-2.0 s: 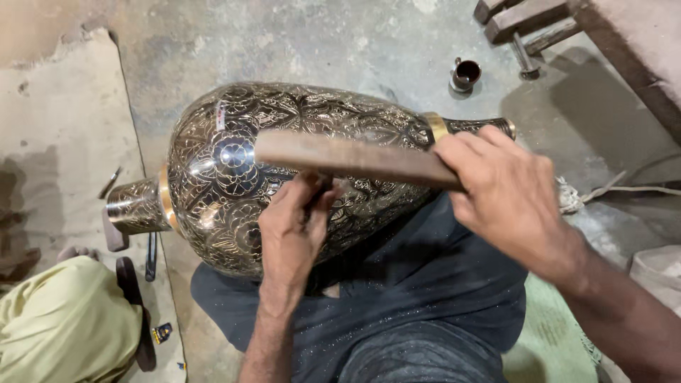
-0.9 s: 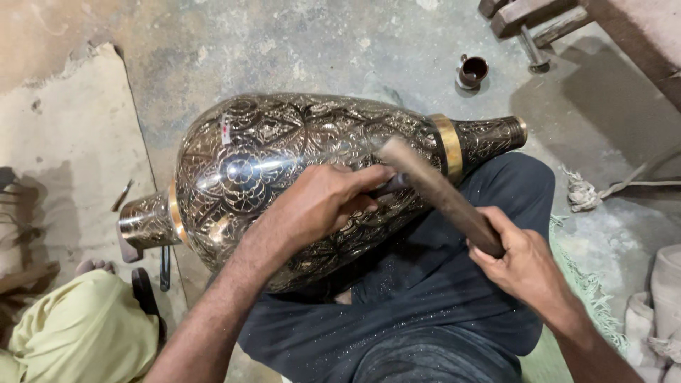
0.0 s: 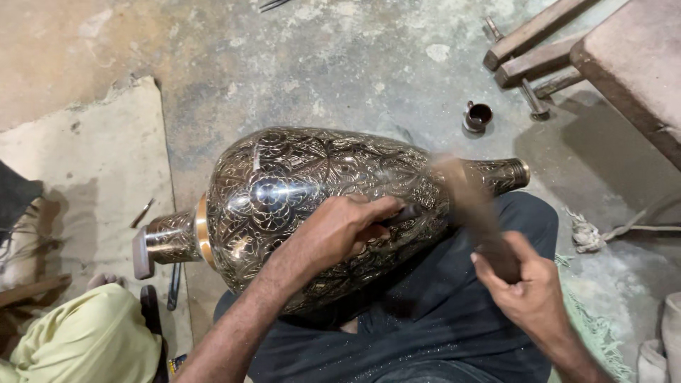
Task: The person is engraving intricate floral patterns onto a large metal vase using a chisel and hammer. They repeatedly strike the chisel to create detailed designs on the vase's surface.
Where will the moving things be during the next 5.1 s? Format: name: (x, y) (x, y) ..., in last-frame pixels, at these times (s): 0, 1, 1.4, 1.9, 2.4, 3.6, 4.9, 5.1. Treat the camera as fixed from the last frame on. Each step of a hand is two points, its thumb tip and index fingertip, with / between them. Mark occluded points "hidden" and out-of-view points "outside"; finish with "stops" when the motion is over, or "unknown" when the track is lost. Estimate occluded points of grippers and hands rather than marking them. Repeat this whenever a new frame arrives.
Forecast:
wooden mallet stick: (479, 218) (519, 202) (484, 218) (536, 204) (450, 227) (514, 208) (469, 214) (456, 213)
left hand: (383, 227)/(398, 208) (386, 228)/(396, 208) (385, 229)/(394, 213) (381, 226)/(391, 213) (381, 228)/(393, 212) (373, 224)/(392, 206) (376, 225)/(385, 208) (375, 225)/(383, 211)
right hand: (477, 264)/(483, 250) (483, 268)/(491, 255) (473, 272)/(480, 258) (471, 265)/(481, 253) (466, 268)/(479, 259) (467, 264)/(484, 257) (459, 264)/(476, 250) (461, 260)/(477, 247)

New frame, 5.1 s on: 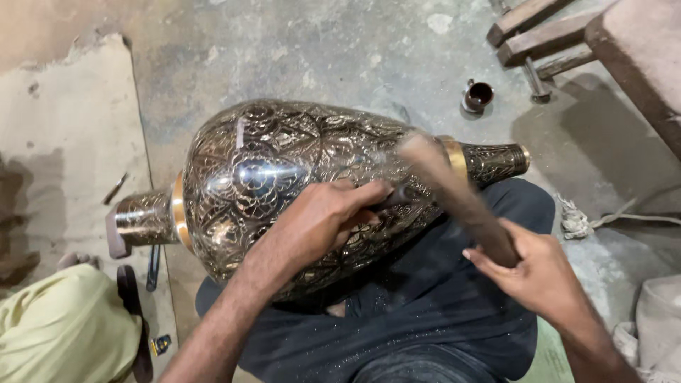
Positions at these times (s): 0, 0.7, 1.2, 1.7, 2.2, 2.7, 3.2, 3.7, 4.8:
wooden mallet stick: (461, 200) (453, 196) (488, 176) (460, 208) (463, 187) (378, 220) (306, 260) (354, 296) (335, 282)
metal engraving chisel: (392, 197) (387, 192) (385, 193) (280, 215) (332, 234) (327, 233) (322, 233) (317, 232) (326, 229)
left hand: (375, 213)/(384, 197) (375, 210)/(382, 192) (372, 209)/(381, 187) (309, 209)/(295, 202) (352, 219)/(327, 217) (350, 219)/(335, 206) (359, 226)/(334, 214) (346, 220)/(326, 212) (349, 214)/(326, 219)
right hand: (464, 251)/(481, 238) (466, 252)/(487, 240) (468, 239)/(495, 228) (476, 253)/(486, 228) (492, 240)/(495, 217) (499, 196)/(476, 167) (440, 171)/(436, 159) (475, 210)/(448, 170) (485, 215)/(445, 183)

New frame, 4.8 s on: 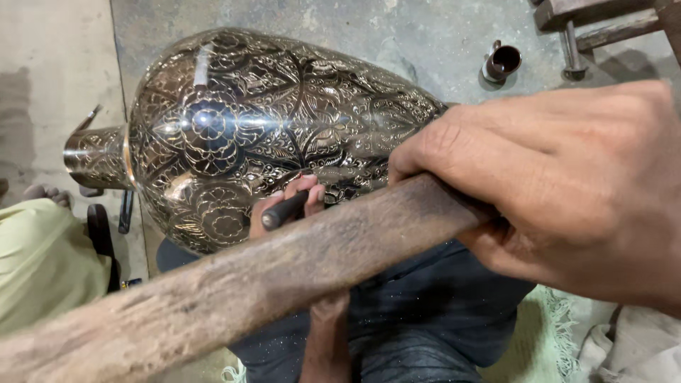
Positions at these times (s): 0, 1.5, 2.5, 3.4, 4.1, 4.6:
wooden mallet stick: (266, 282) (340, 139) (326, 169) (508, 185) (519, 162) (443, 177)
metal engraving chisel: (285, 209) (307, 195) (292, 203) (381, 172) (373, 170) (370, 174)
left hand: (314, 193)/(286, 196) (328, 190)/(304, 182) (314, 189)/(299, 183) (364, 190)/(384, 160) (358, 191)/(376, 159) (360, 190)/(366, 171)
right hand: (468, 213)/(419, 168) (490, 145)/(491, 122) (461, 147)/(461, 141) (487, 269)/(499, 249) (495, 250)/(512, 229) (492, 246)/(501, 219)

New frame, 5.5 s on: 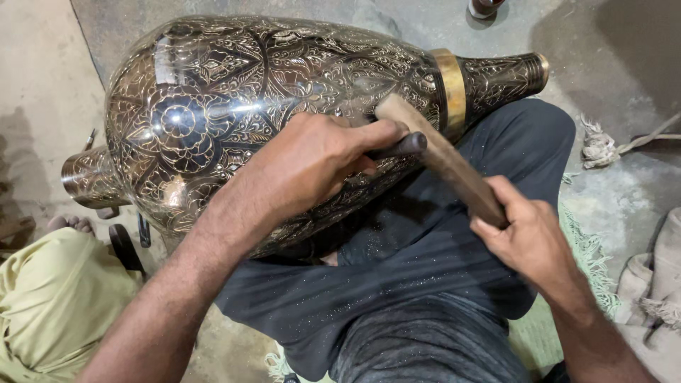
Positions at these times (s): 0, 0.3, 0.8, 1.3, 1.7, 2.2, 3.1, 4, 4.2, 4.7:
wooden mallet stick: (447, 163) (461, 152) (570, 139) (457, 151) (457, 168) (573, 124) (539, 134) (582, 139) (583, 120) (451, 140)
metal engraving chisel: (400, 146) (396, 145) (394, 150) (395, 143) (388, 152) (386, 147) (385, 150) (385, 142) stops
left hand: (366, 150)/(396, 136) (362, 152)/(394, 137) (368, 164)/(395, 143) (352, 153)/(386, 136) (363, 167)/(388, 146) (361, 163)/(382, 139) (354, 158)/(384, 137) (344, 156)/(379, 133) (346, 160)/(380, 136) (348, 155)/(382, 131)
right hand: (471, 215)/(479, 192) (477, 210)/(487, 200) (472, 208)/(486, 203) (476, 206)/(486, 194) (471, 210)/(484, 203) (468, 210)/(483, 209) (472, 198)/(491, 192) (462, 208)/(478, 202) (472, 204)/(489, 199) (463, 196)/(481, 187)

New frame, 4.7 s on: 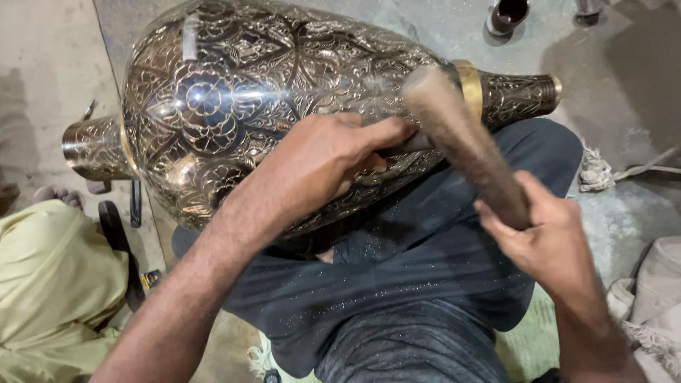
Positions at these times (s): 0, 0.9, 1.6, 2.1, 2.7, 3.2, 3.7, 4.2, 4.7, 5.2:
wooden mallet stick: (468, 149) (468, 148) (464, 150) (470, 154) (595, 136) (604, 134) (602, 180) (452, 183) (440, 175) (521, 192)
metal engraving chisel: (409, 144) (405, 144) (399, 143) (396, 140) (393, 145) (394, 138) (392, 147) (430, 165) (426, 184) (427, 187)
left hand: (369, 153)/(407, 133) (373, 165)/(396, 137) (373, 163)/(390, 134) (373, 156)/(386, 135) (368, 166)/(387, 134) (375, 157)/(387, 130) (367, 168)/(383, 143) (395, 166)/(429, 160) (392, 173)/(429, 171) (395, 176)/(437, 170)
right hand: (474, 204)/(493, 198) (476, 213)/(493, 208) (478, 210)/(497, 186) (473, 208)/(494, 192) (472, 205)/(493, 208) (482, 203)/(508, 192) (468, 204)/(487, 207) (425, 242)/(435, 229) (412, 237)/(425, 230) (431, 228)/(447, 231)

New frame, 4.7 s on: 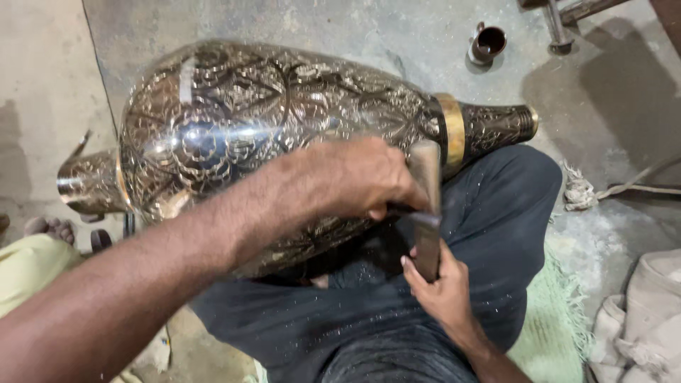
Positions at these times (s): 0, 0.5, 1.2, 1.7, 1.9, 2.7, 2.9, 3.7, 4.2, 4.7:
large engraved metal vase: (285, 147) (285, 147) (285, 147) (285, 147) (285, 147) (298, 174) (309, 173) (283, 178) (292, 169) (288, 168)
wooden mallet stick: (427, 211) (500, 234) (536, 273) (451, 220) (417, 280) (363, 347) stops
metal engraving chisel: (415, 216) (416, 219) (409, 227) (383, 134) (15, 296) (119, 338) (94, 261) (54, 218) (6, 237) outside
left hand: (382, 205)/(417, 203) (385, 208)/(425, 203) (376, 216)/(415, 214) (345, 166)/(386, 125) (71, 297)/(72, 254) (89, 309)/(116, 288) (42, 273)/(82, 249) (23, 241)/(68, 195) (58, 203)/(91, 176) outside
right hand: (404, 263)/(416, 256) (421, 256)/(436, 259) (413, 255)/(422, 262) (417, 273)/(431, 273) (444, 327)/(450, 302) (537, 100)/(545, 123) (547, 91)/(549, 114) (551, 83)/(532, 92) (559, 75)/(542, 75) (497, 300)/(507, 274)

